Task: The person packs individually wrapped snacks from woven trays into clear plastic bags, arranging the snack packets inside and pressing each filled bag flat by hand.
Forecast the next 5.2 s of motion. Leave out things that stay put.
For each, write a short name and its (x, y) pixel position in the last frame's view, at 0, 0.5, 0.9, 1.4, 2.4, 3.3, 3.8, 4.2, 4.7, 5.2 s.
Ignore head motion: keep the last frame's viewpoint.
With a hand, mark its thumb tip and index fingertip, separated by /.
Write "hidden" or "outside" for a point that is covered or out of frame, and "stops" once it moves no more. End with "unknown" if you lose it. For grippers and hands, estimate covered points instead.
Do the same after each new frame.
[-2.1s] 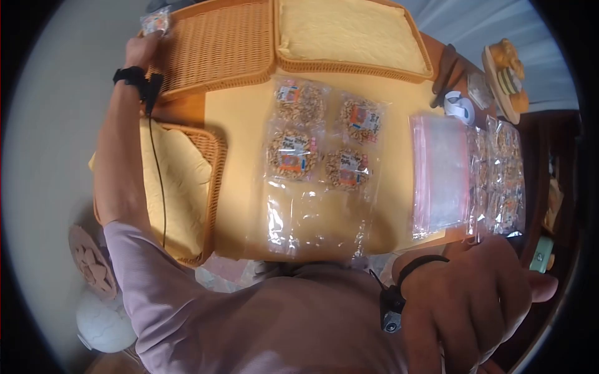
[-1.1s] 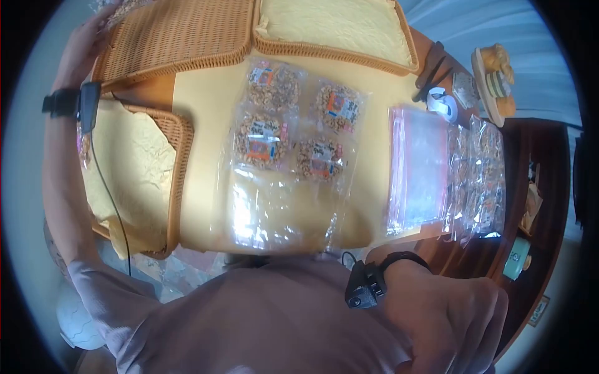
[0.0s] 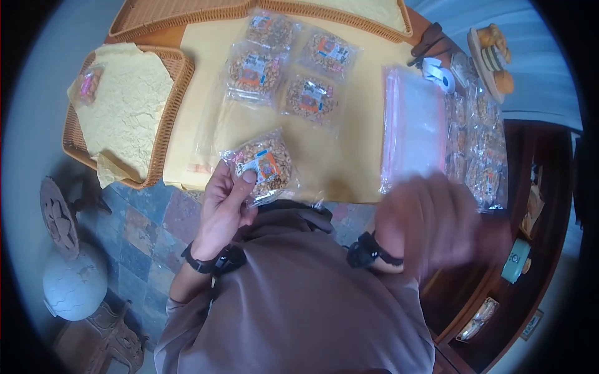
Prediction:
wrapped round snack packet: (263, 168) (260, 147) (266, 137) (281, 140) (291, 98) (315, 99) stops
left hand: (251, 170)/(249, 153) (254, 161)/(242, 136) (263, 153)/(255, 132) (275, 153)/(270, 128) (289, 111)/(287, 113) (290, 122)/(273, 109) (279, 170)/(265, 176) (326, 180)/(334, 155) (331, 175)/(328, 181) (285, 160)/(294, 186)
right hand: (506, 212)/(453, 254) (422, 122)/(415, 163) (393, 137)/(383, 147) (310, 165)/(316, 157) (315, 170)/(318, 167) (313, 170)/(319, 169) (327, 182)/(344, 148) (458, 183)/(419, 125) (420, 252)/(385, 122) (439, 183)/(387, 111)

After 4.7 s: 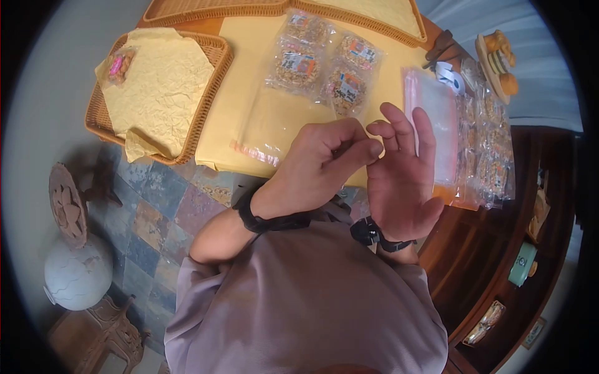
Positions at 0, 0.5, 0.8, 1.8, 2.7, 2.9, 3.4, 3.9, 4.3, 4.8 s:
clear plastic bag of snacks: (307, 96) (307, 96) (307, 96) (319, 106) (316, 122) (325, 108) (320, 98) (321, 99) (317, 91) (314, 75)
left hand: (370, 147)/(366, 154) (345, 120)/(343, 150) (457, 281)/(434, 293) (259, 114)/(256, 101) (260, 172)/(270, 160) (255, 129)/(261, 136) (261, 101)/(253, 97) (317, 157)/(325, 107) (331, 143)/(327, 84) (335, 133)/(320, 68)
right hand: (452, 202)/(414, 103) (457, 156)/(413, 98) (363, 142)/(372, 106) (367, 162)/(360, 146) (374, 174)/(369, 160) (385, 160)/(378, 150) (374, 114)/(369, 129) (374, 118)/(373, 122) (325, 130)/(343, 77) (333, 97)/(340, 48)

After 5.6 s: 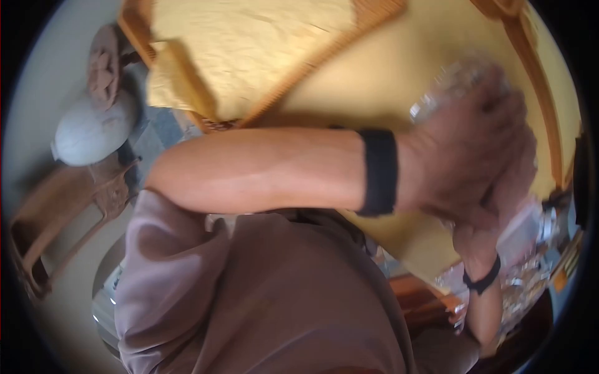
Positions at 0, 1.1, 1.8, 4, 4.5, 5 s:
clear plastic bag of snacks: (468, 103) (475, 164) (481, 149) (398, 233) (421, 188) (429, 192)
left hand: (483, 222)/(510, 146) (432, 236)/(487, 186) (446, 233)/(494, 161) (331, 178)/(349, 151) (290, 234)/(296, 201) (71, 167)/(55, 159)
right hand: (460, 181)/(501, 143) (449, 199)/(520, 171) (463, 198)/(517, 162) (420, 251)/(444, 283) (413, 251)/(431, 267) (409, 251)/(422, 263)

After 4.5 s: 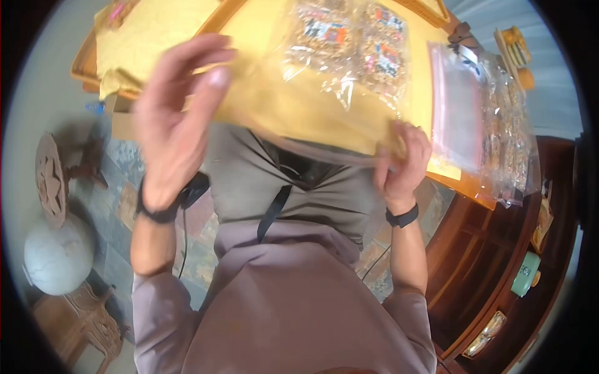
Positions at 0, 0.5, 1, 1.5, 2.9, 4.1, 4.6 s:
clear plastic bag of snacks: (332, 79) (339, 75) (337, 74) (352, 60) (348, 51) (347, 61) (339, 73)
wrapped round snack packet: (321, 35) (321, 35) (321, 35) (321, 35) (321, 35) (311, 50) (309, 62)
left hand: (220, 72)/(213, 40) (32, 237)/(17, 222) unknown
right hand: (383, 144)/(404, 126) (381, 148)/(396, 133) (380, 148)/(397, 133) (384, 155)/(404, 122) (418, 111)/(398, 96) (409, 97)/(402, 87) (410, 101)/(403, 86)

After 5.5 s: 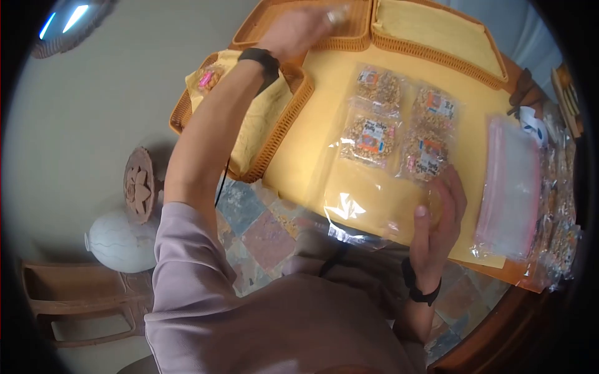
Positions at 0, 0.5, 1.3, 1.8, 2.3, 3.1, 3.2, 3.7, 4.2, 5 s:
wrapped round snack packet: (335, 17) (346, 27) stops
wrapped round snack packet: (368, 139) (368, 139) (372, 141) (349, 194) (328, 76) (353, 7) stops
left hand: (330, 25)/(322, 19) (341, 28)/(336, 23) (367, 203)/(389, 161) (347, 226)/(376, 182) (323, 125)/(333, 59) (347, 4)/(339, 7) (349, 5)/(342, 8) (342, 20)/(336, 18) (325, 8)/(324, 6) (350, 58)/outside

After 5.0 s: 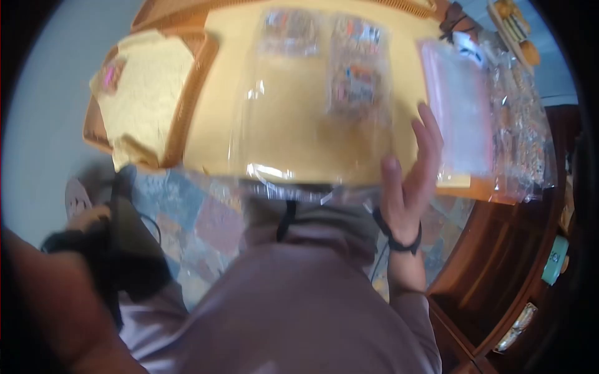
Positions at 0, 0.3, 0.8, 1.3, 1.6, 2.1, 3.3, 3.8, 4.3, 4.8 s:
wrapped round snack packet: (356, 86) (356, 86) (356, 86) (356, 86) (356, 86) (356, 86) (356, 86) (356, 86) (356, 86) (353, 103)
right hand: (385, 154)/(413, 120) (558, 242)/(495, 279) unknown

